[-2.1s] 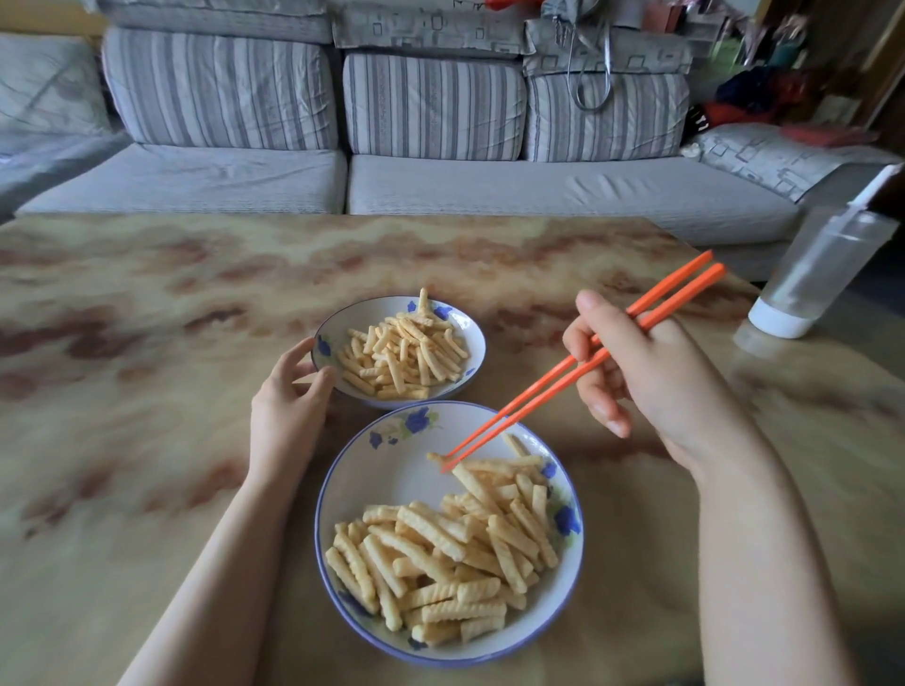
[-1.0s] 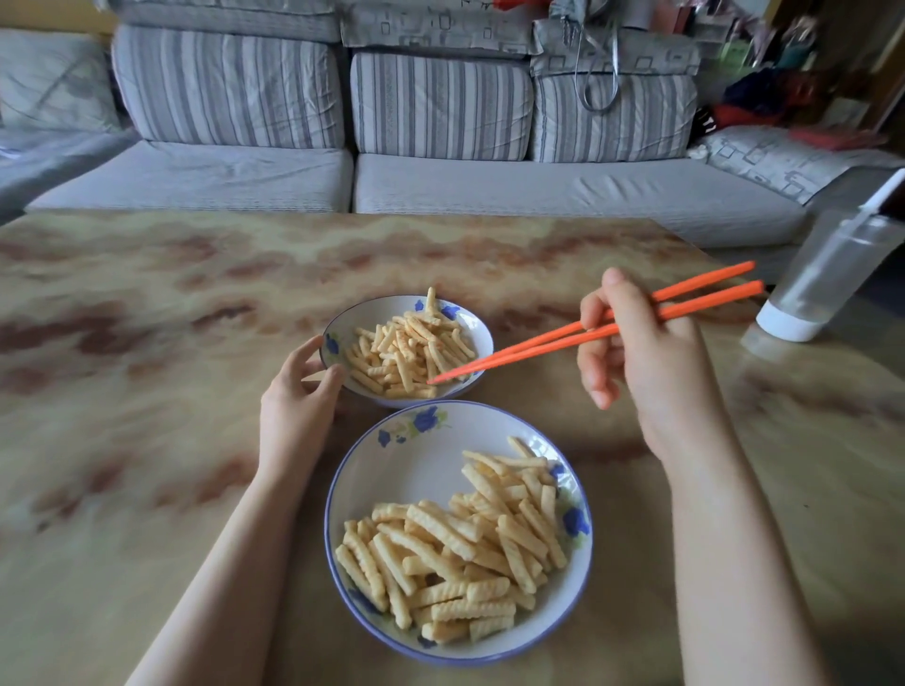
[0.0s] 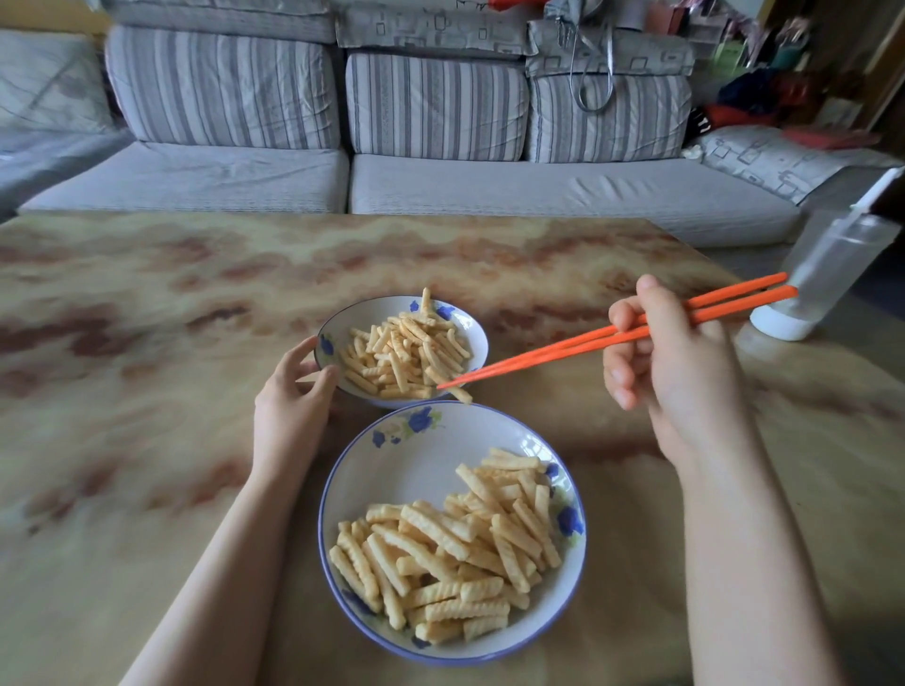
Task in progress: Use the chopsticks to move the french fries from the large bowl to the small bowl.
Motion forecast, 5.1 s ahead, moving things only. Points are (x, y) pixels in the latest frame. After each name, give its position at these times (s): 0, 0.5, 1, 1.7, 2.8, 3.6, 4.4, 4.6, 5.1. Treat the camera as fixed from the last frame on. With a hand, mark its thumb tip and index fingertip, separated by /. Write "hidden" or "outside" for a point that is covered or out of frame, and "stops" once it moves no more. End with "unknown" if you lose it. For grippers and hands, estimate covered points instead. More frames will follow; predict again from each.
pair of orange chopsticks: (619, 334) (552, 337) (657, 340) (650, 357) (639, 338) (604, 324) (599, 329) (648, 352) (609, 364)
crinkle-cut french fry: hidden hidden hidden hidden (490, 459) (431, 357) hidden hidden hidden
right hand: (642, 279)/(622, 326) (567, 292)/(539, 341) (660, 280)/(644, 337) (646, 293)/(640, 355) (644, 278)/(628, 334) (628, 271)/(604, 326) (606, 271)/(589, 332) (643, 288)/(633, 349) (615, 299)/(609, 356)

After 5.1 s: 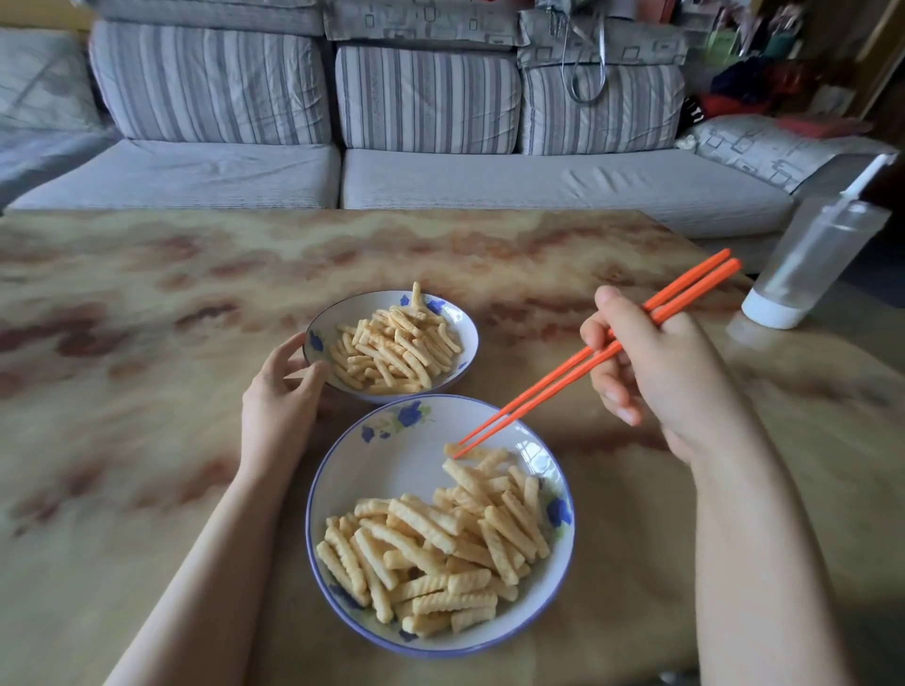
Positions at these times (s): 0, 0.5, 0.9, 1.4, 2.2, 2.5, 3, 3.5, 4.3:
pair of orange chopsticks: (595, 355) (585, 312) (517, 319) (628, 326) (582, 343) (571, 315) (554, 309) (555, 394) (594, 367)
crinkle-cut french fry: (458, 454) (418, 338) (393, 335) hidden hidden hidden hidden hidden hidden
crinkle-cut french fry: (492, 461) (492, 461) (492, 461) (492, 461) (427, 428) (403, 349) hidden hidden hidden
right hand: (600, 289)/(595, 347) (615, 265)/(591, 308) (541, 278)/(511, 319) (642, 262)/(624, 319) (596, 279)/(586, 333) (602, 271)/(580, 311) (579, 262)/(551, 307) (574, 297)/(580, 366) (597, 284)/(609, 355)

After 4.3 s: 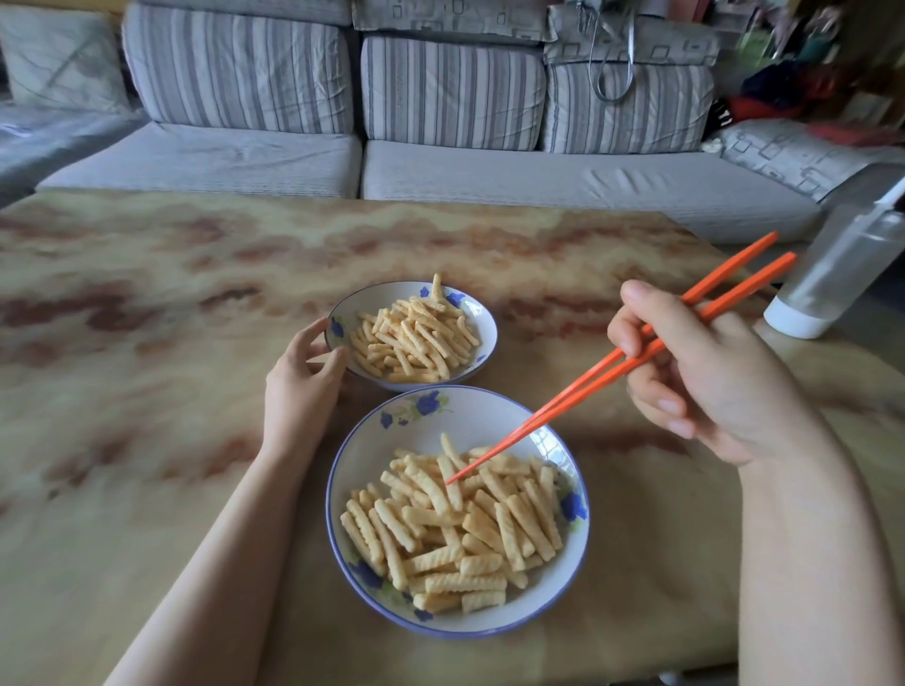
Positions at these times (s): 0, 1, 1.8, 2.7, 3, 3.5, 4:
pair of orange chopsticks: (619, 364) (576, 314) (585, 339) (569, 310) (557, 317) (600, 324) (574, 348)
crinkle-cut french fry: (451, 482) (431, 321) hidden hidden hidden hidden hidden
crinkle-cut french fry: (452, 451) (452, 451) (452, 451) (452, 451) (452, 451) (452, 451) (418, 442)
right hand: (627, 281)/(635, 352) (607, 278)/(576, 311) (599, 266)/(589, 333) (593, 274)/(564, 310) (575, 281)/(545, 316) (601, 263)/(592, 326) (569, 285)/(572, 349)

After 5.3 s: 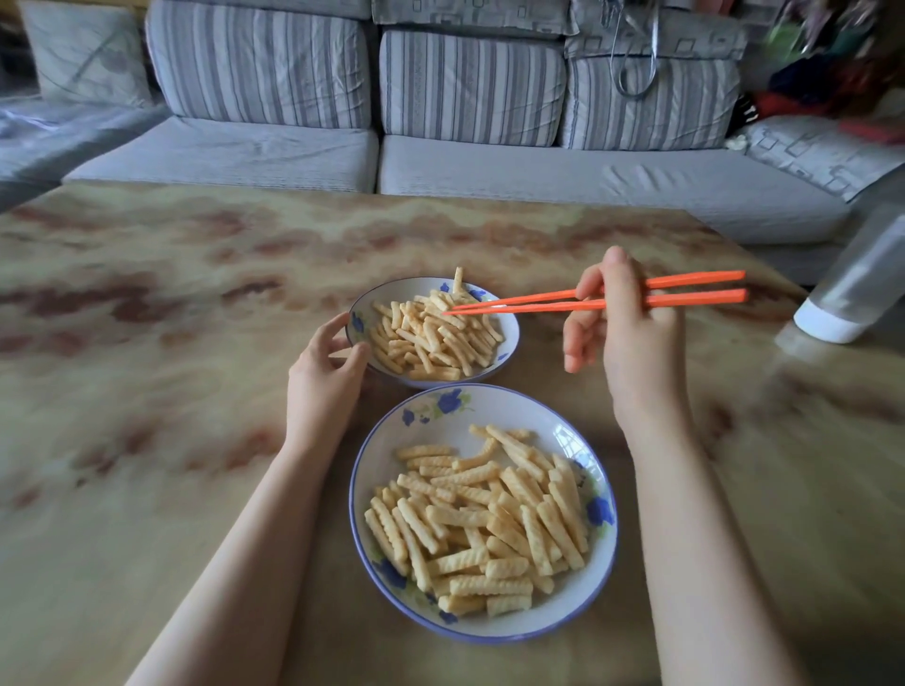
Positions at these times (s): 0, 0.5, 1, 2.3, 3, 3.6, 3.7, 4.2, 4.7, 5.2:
pair of orange chopsticks: (597, 300) (661, 331) (680, 335) (658, 324) (660, 308) (575, 309) (596, 313) (630, 352) (612, 299) (578, 299)
crinkle-cut french fry: hidden hidden hidden (492, 433) (477, 361) (433, 332) hidden hidden hidden hidden
crinkle-cut french fry: hidden hidden (487, 447) (480, 449) (480, 449) (480, 449) (480, 449) (471, 447) (426, 330) (425, 308)
right hand: (613, 254)/(584, 301) (655, 268)/(645, 331) (668, 266)/(662, 339) (661, 261)/(645, 323) (679, 246)/(655, 306) (591, 263)/(559, 311) (611, 259)/(589, 310) (631, 288)/(627, 347) (639, 245)/(616, 291) (599, 255)/(567, 298)

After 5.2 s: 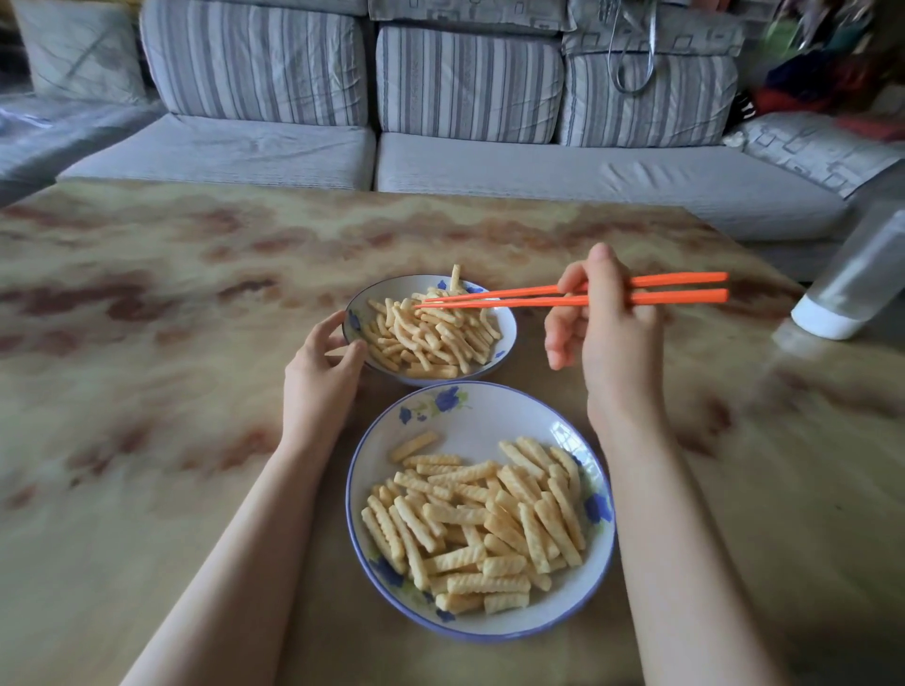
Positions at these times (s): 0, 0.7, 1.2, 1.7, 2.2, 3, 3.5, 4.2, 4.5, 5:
pair of orange chopsticks: (575, 296) (558, 346) (590, 294) (588, 293) (594, 356) (561, 303) (608, 314) (587, 350) (618, 296) (556, 309)
crinkle-cut french fry: (414, 446) (410, 448) (432, 294) hidden hidden hidden hidden hidden hidden hidden
crinkle-cut french fry: (433, 460) (433, 460) (433, 460) (433, 460) (431, 457) (425, 310) hidden hidden hidden hidden
crinkle-cut french fry: hidden hidden hidden hidden hidden (439, 470) (439, 470) (444, 455) (438, 322) hidden
right hand: (597, 251)/(565, 295) (567, 278)/(564, 339) (619, 252)/(591, 292) (611, 244)/(582, 292) (598, 289)/(595, 347) (585, 263)/(554, 305) (626, 250)/(608, 308) (592, 280)/(593, 344) (649, 244)/(629, 289) (577, 268)/(547, 308)

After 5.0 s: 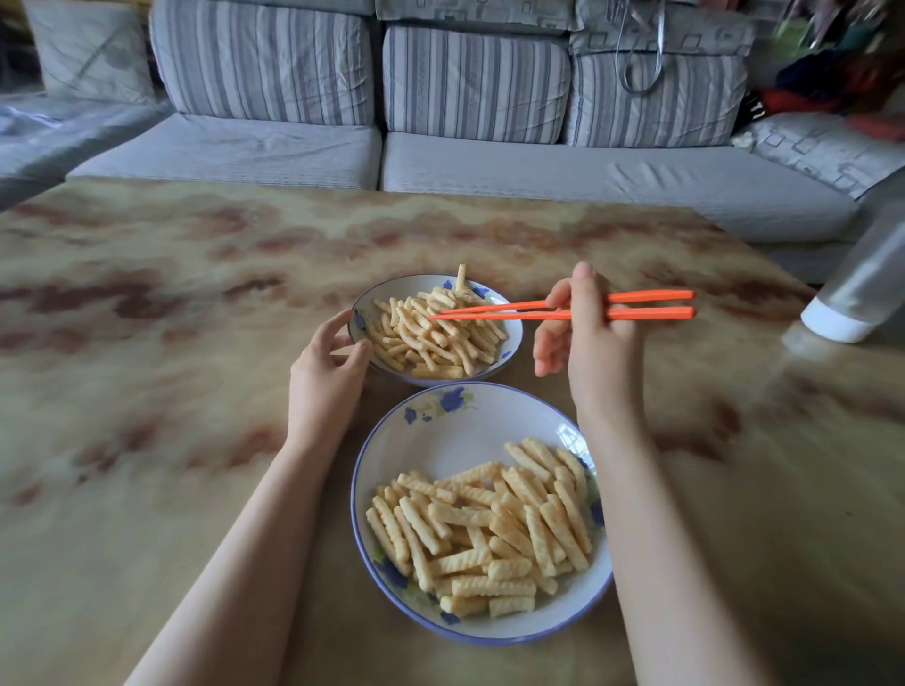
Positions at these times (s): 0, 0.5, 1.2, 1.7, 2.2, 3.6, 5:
pair of orange chopsticks: (563, 310) (629, 345) (633, 313) (597, 307) (621, 357) (549, 311) (611, 304)
crinkle-cut french fry: (474, 474) (474, 474) (440, 366) (445, 316) hidden hidden hidden
crinkle-cut french fry: hidden hidden (427, 485) (427, 485) (427, 485) (409, 331) hidden
crinkle-cut french fry: hidden hidden hidden hidden hidden (447, 472) (435, 332)
right hand: (584, 269)/(554, 309) (642, 268)/(639, 335) (657, 255)/(645, 305) (622, 266)/(592, 306) (628, 278)/(634, 346) (573, 265)/(540, 312) (645, 255)/(619, 300)

